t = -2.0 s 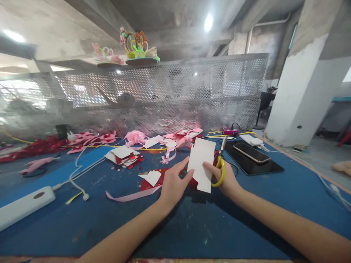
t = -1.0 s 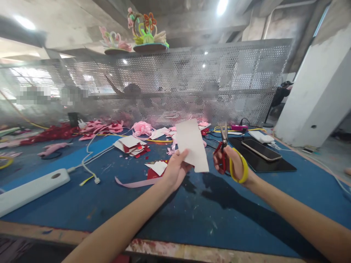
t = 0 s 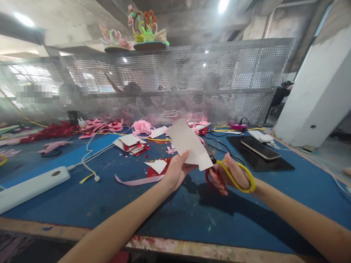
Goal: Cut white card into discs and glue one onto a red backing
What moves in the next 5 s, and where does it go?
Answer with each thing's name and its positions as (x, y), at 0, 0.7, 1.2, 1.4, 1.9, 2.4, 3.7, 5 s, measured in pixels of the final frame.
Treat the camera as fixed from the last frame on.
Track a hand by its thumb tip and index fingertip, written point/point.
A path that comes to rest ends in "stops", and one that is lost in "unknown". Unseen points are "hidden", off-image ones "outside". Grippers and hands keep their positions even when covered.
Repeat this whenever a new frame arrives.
red and yellow handled scissors: (217, 165) (213, 169) (219, 169) (221, 172) (223, 170) (221, 169) hidden (203, 153)
notched white card sheet: (189, 144) (188, 147) (196, 156) (196, 155) (200, 160) (202, 163) (131, 141) (154, 131)
small white card piece: (159, 132) (159, 132) (159, 132) (159, 132) (159, 132) (159, 132) (159, 132) (164, 126)
left hand: (191, 151)/(195, 151) (188, 150)/(186, 146) (200, 162)/(202, 158) (201, 162)/(202, 158) (203, 167)/(204, 160) (206, 171)/(205, 164) (135, 144)/(125, 134) (158, 125)/(156, 128)
right hand: (223, 154)/(220, 183) (210, 158)/(219, 185) (223, 154)/(215, 187) (219, 155)/(220, 185) (219, 155)/(219, 194) (218, 153)/(214, 188) unknown

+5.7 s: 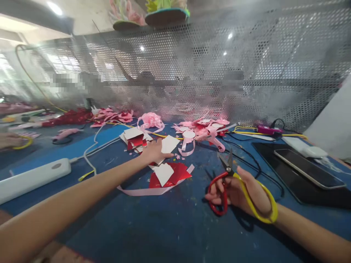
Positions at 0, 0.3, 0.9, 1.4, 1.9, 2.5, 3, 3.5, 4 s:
red and yellow handled scissors: (231, 174) (246, 181) (255, 237) (262, 228) (277, 235) (268, 233) (300, 238) (298, 231) (296, 226)
notched white card sheet: (168, 145) (173, 141) (197, 142) (210, 163) (215, 170) (220, 168) (233, 181) (238, 191) (241, 197)
left hand: (173, 155)/(165, 141) (175, 141)/(170, 138) (189, 141)/(188, 133) (204, 159)/(200, 153) (214, 173)/(204, 163) (218, 167)/(215, 159) (237, 189)/(233, 177) (241, 196)/(236, 184) (246, 202)/(239, 192)
right hand: (233, 168)/(226, 193) (253, 175)/(237, 200) (289, 223)/outside (286, 211)/outside (290, 220)/outside (270, 209)/(265, 257) (320, 209)/outside (301, 195)/outside (293, 190)/outside

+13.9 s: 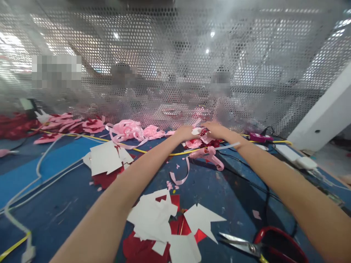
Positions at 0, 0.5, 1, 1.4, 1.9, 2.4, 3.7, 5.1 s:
pink ribbon rosette with white disc: (206, 137) (195, 131) (196, 133) (197, 141) (199, 144) (200, 134) (195, 134) (195, 134)
white card disc: (196, 131) (181, 132) (168, 132) stops
dark red ribbon bundle: hidden hidden hidden hidden hidden (203, 143) (196, 141) (198, 132)
left hand: (199, 137)/(195, 134) (177, 128)/(179, 125) (190, 128)/(191, 131) (189, 132)/(186, 135) (194, 144)/(192, 143) (196, 134)/(197, 129) (184, 146)/(185, 145) (192, 144)/(191, 145)
right hand: (205, 133)/(200, 128) (203, 136)/(199, 129) (202, 137)/(195, 128) (201, 138)/(194, 131) (200, 131)/(194, 129) (200, 133)/(196, 132) (211, 133)/(209, 133) (202, 128)/(197, 122)

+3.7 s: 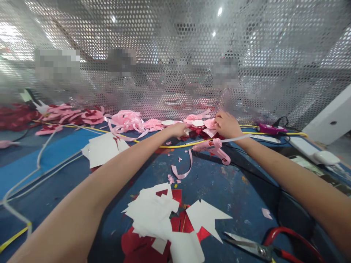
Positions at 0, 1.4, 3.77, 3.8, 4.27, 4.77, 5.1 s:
dark red ribbon bundle: (200, 132) (201, 122) (206, 134) stops
bunch of white and red card offcuts: (152, 214) (152, 214) (152, 214) (152, 214) (164, 218) (160, 251) (151, 253)
left hand: (186, 138)/(188, 136) (194, 136)/(194, 136) unknown
right hand: (216, 123)/(214, 123) (206, 118)/(200, 112) outside/(239, 239) (252, 260)/(239, 236) (265, 246)/(251, 222) (260, 247)/(246, 228) (224, 224)/(214, 217)

